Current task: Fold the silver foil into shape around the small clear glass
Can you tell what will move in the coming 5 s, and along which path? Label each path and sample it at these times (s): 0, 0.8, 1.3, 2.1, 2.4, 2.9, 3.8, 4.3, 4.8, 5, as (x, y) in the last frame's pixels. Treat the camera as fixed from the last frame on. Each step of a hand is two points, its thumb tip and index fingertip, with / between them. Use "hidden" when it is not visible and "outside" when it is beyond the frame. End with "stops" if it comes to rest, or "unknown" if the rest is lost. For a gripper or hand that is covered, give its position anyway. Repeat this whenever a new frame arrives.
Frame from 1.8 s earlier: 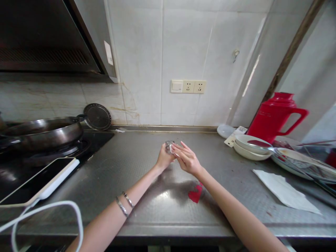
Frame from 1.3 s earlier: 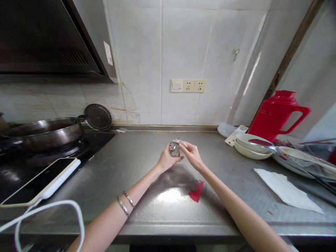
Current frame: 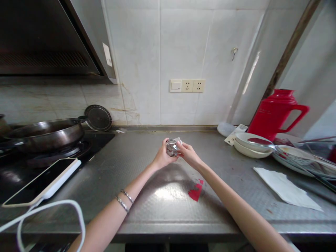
small folded silvery-white sheet: (177, 141) (175, 142) (174, 145) (174, 145) (172, 151) (174, 147) (174, 148) (176, 144) (175, 145) (179, 141)
right hand: (177, 142)/(171, 144) (177, 146)/(172, 142) (176, 149)/(169, 144) (178, 149)/(171, 143) (177, 153)/(167, 149) (179, 150)/(170, 146) (178, 150)/(170, 147) (180, 147)/(173, 144) (178, 149)/(171, 144) (180, 143)/(175, 142)

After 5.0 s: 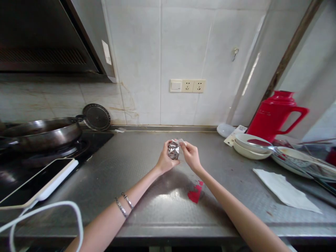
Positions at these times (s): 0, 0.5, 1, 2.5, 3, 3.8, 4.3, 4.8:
small folded silvery-white sheet: (179, 141) (174, 147) (174, 144) (170, 153) (173, 147) (174, 148) (173, 146) (170, 153)
left hand: (178, 161)/(173, 142) (177, 157)/(168, 141) (179, 160)/(172, 143) (178, 158)/(171, 144) stops
right hand: (180, 143)/(175, 143) (177, 151)/(170, 146) (179, 149)/(173, 144) (175, 157)/(166, 153) (177, 151)/(171, 146) (178, 152)/(171, 147) (179, 151)/(172, 146) (174, 158)/(166, 153)

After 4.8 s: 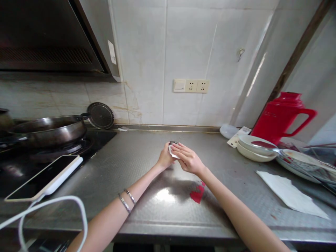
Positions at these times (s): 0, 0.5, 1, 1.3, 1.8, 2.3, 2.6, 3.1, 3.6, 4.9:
small folded silvery-white sheet: (173, 153) (177, 146) (178, 145) (175, 150) (178, 145) (177, 143) (179, 140) (177, 142) (183, 141) (172, 148)
left hand: (182, 155)/(175, 146) (184, 156)/(176, 146) (183, 153)/(175, 144) (180, 152)/(173, 143) (183, 155)/(176, 144) (181, 152)/(172, 142) (182, 150)/(176, 146) (182, 150)/(179, 149) (184, 166)/(182, 143) (178, 158)/(170, 146)
right hand: (178, 158)/(169, 152) (181, 152)/(174, 146) (183, 150)/(176, 146) (179, 157)/(172, 151) (184, 152)/(176, 145) (183, 149)/(177, 142) (182, 145)/(177, 138) (173, 160)/(175, 140) (175, 153)/(177, 141) (175, 155)/(168, 150)

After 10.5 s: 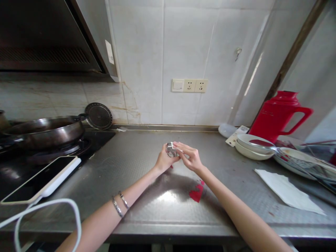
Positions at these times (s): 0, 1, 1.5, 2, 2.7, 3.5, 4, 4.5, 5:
small clear faceted glass: (171, 150) (170, 149) (172, 149) (175, 149) (173, 151) (170, 150) (170, 150) (175, 154) (177, 156)
small folded silvery-white sheet: (174, 146) (174, 146) (179, 141) (180, 139) (180, 142) (177, 142) (176, 144) stops
left hand: (181, 157)/(173, 146) (181, 155)/(173, 147) (181, 156)/(174, 144) (182, 163)/(166, 136) (179, 160)/(172, 143) (179, 158)/(170, 145) (178, 156)/(170, 145) (180, 163)/(174, 146) (181, 166)/(177, 148)
right hand: (178, 152)/(171, 149) (178, 152)/(172, 149) (175, 148)/(172, 142) (177, 147)/(175, 144) (178, 144)/(176, 147) (178, 145)/(173, 148) (177, 149)/(171, 145) (179, 147)/(176, 152) (178, 146)/(178, 156)

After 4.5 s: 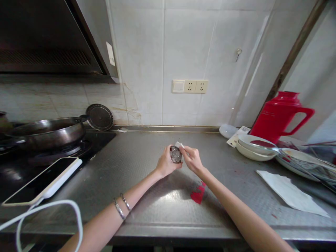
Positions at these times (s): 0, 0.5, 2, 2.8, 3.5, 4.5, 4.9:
small folded silvery-white sheet: (179, 145) (178, 146) (176, 152) (179, 147) (180, 146) (180, 141) (180, 141)
left hand: (181, 164)/(175, 147) (182, 168)/(177, 149) (183, 159)/(175, 149) (183, 159)/(176, 148) (183, 159)/(175, 147) (184, 161)/(172, 141) (183, 163)/(172, 140)
right hand: (180, 148)/(177, 153) (179, 147)/(178, 157) (179, 158)/(170, 153) (181, 150)/(174, 151) (181, 149)/(175, 150) (176, 150)/(174, 143) (176, 147)/(174, 147)

